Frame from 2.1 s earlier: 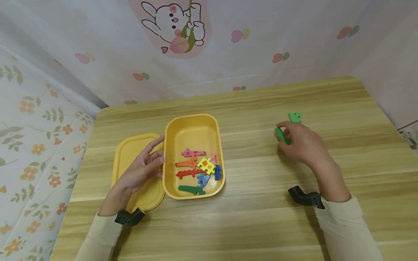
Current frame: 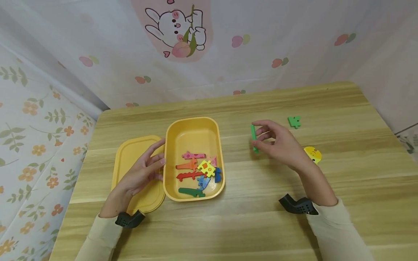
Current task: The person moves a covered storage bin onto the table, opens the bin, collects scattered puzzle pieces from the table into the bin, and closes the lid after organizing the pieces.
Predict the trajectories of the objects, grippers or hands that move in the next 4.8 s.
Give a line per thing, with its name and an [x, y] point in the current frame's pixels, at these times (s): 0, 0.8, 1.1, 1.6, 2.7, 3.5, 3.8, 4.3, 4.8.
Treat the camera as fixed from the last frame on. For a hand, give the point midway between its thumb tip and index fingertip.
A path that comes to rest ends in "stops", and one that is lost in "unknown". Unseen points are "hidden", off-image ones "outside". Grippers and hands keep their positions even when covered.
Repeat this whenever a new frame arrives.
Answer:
long green puzzle piece: [254, 138] [235, 137] [228, 142] [220, 144] [207, 155] [204, 161] [194, 168] [187, 170] [187, 170]
right hand: [255, 134] [236, 133] [229, 136] [221, 139] [206, 155] [202, 163] [204, 161] [211, 156] [232, 146]

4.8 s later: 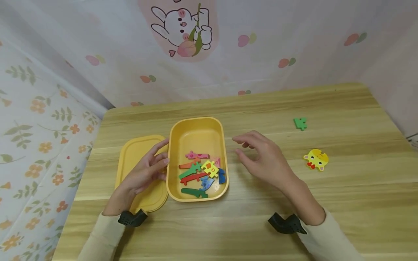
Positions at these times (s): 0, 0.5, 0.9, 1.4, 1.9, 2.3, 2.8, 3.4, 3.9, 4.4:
yellow animal head puzzle piece: [317, 159] [317, 159] [317, 159] [317, 159] [316, 155] [314, 156] [315, 158] [312, 153] [305, 147] [294, 142]
right hand: [237, 147] [256, 147] [275, 148] [300, 147] [312, 149] [307, 152] [308, 156] [305, 152] [299, 145] [289, 139]

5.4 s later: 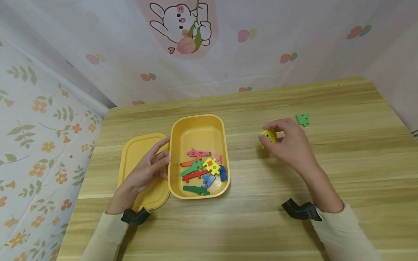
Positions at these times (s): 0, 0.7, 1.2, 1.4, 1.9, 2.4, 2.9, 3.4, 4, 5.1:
yellow animal head puzzle piece: [268, 137] [249, 138] [234, 137] [230, 137] [222, 140] [219, 151] [214, 152] [210, 143] stops
right hand: [264, 134] [246, 133] [232, 133] [229, 133] [219, 139] [212, 149] [211, 153] [222, 141] [235, 134] [268, 120]

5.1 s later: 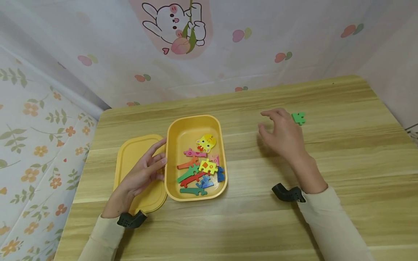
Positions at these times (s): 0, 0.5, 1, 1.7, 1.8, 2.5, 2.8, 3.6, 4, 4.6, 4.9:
small green puzzle piece: [298, 118] [298, 118] [294, 117] [296, 119] [296, 120] [297, 123] [299, 123] [293, 119] [279, 120] [272, 121] [269, 121]
right hand: [264, 120] [276, 117] [290, 115] [297, 118] [298, 118] [302, 119] [303, 118] [297, 113] [283, 117] [273, 121] [271, 120]

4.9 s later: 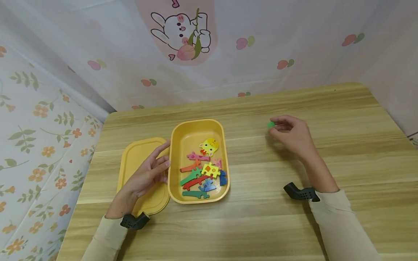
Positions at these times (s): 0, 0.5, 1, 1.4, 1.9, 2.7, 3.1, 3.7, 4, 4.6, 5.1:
small green puzzle piece: [271, 125] [264, 125] [259, 128] [254, 128] [248, 132] [234, 139] [228, 144] [221, 150] [218, 155] [208, 169] [209, 166]
right hand: [273, 125] [267, 124] [261, 125] [256, 127] [250, 131] [237, 140] [231, 145] [223, 153] [218, 158] [209, 168] [213, 163]

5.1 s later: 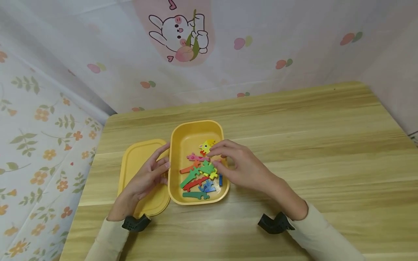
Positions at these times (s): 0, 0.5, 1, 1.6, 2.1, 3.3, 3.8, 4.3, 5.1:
right hand: [212, 163] [219, 155] [220, 155] [221, 154] [221, 154] [221, 154] [224, 151] [224, 151] [231, 144]

